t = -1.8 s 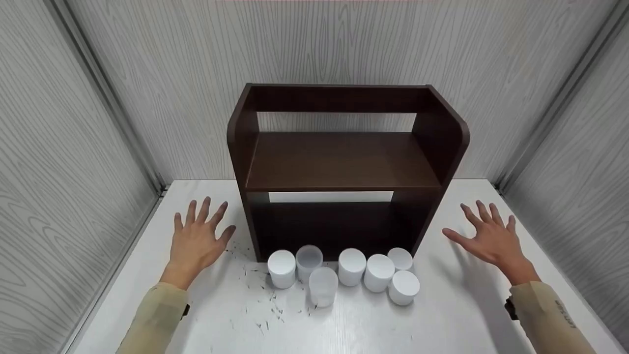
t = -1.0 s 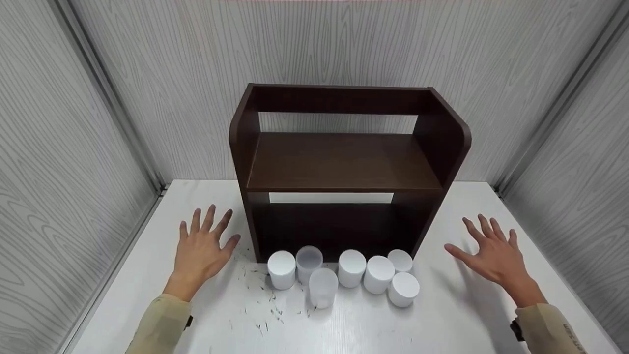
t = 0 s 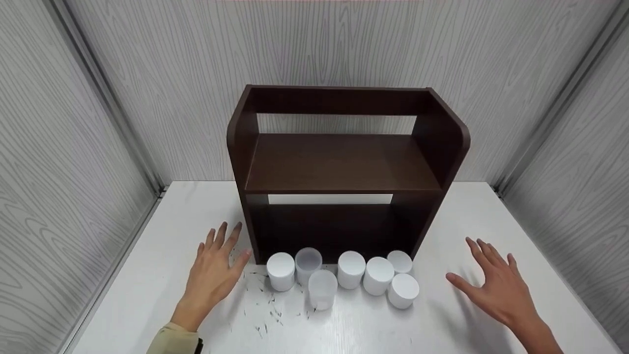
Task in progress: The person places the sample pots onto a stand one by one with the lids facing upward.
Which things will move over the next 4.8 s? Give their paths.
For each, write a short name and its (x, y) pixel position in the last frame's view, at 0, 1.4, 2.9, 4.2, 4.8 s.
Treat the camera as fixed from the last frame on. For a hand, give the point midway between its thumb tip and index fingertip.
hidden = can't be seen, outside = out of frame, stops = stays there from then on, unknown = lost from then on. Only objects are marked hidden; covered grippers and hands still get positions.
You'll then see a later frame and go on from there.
left hand: (241, 233) (248, 216) (251, 210) stops
right hand: (453, 252) (412, 281) (404, 284) stops

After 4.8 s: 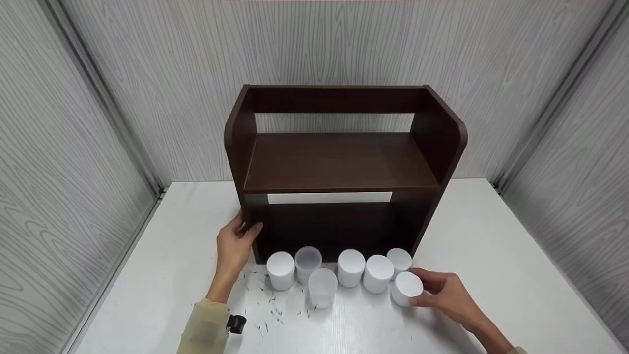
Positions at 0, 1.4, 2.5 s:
white lidded sample pot: (407, 289) (400, 261) (343, 172)
right hand: (405, 280) (398, 250) (341, 159)

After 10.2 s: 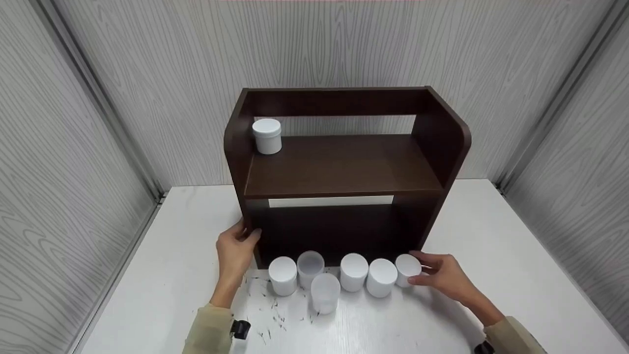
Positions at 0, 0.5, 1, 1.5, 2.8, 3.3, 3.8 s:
white lidded sample pot: (407, 270) (409, 273) (412, 276) (412, 276) (424, 269) (423, 252) (401, 231)
right hand: (405, 260) (407, 263) (408, 266) (409, 265) (422, 259) (421, 241) (399, 219)

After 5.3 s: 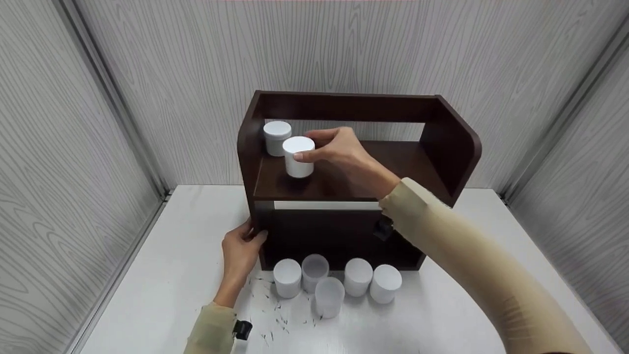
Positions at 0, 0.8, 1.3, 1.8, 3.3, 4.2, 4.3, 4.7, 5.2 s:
white lidded sample pot: (299, 156) (278, 157) stops
right hand: (295, 141) (273, 142) (269, 145) (270, 145) (374, 232) (396, 265) (396, 266) (394, 270) (391, 273)

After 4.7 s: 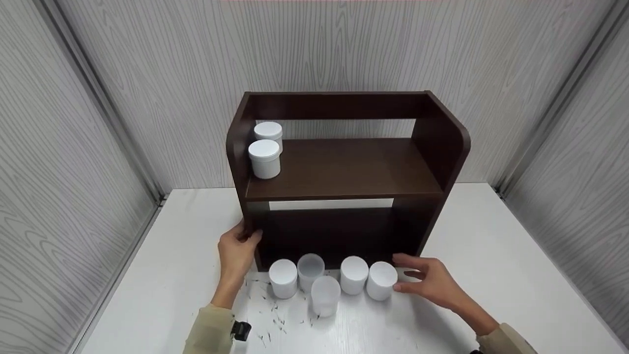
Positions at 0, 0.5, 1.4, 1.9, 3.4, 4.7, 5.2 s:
white lidded sample pot: (381, 280) (381, 280) (381, 280) (385, 284) (389, 285) (395, 272) (388, 261)
right hand: (389, 266) (386, 270) (379, 269) (383, 271) (388, 275) (394, 260) (386, 250)

